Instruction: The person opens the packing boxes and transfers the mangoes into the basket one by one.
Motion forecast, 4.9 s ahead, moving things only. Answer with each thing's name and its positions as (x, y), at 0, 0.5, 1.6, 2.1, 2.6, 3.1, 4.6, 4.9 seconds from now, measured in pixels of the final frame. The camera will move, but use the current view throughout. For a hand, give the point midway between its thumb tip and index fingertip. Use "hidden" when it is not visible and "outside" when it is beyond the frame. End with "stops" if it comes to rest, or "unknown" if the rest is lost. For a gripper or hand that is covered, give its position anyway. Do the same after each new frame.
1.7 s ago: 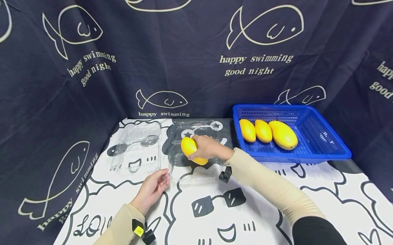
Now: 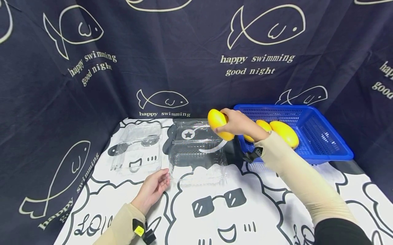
yellow mango: (220, 125) (229, 122) (246, 122) (254, 126) (258, 130) (260, 134) (257, 145) (257, 147)
left hand: (171, 172) (171, 171) (171, 170) (171, 170) (171, 169) (171, 167) (173, 163) (173, 162)
right hand: (222, 122) (230, 118) (247, 119) (254, 123) (257, 128) (260, 131) (260, 146) (261, 146)

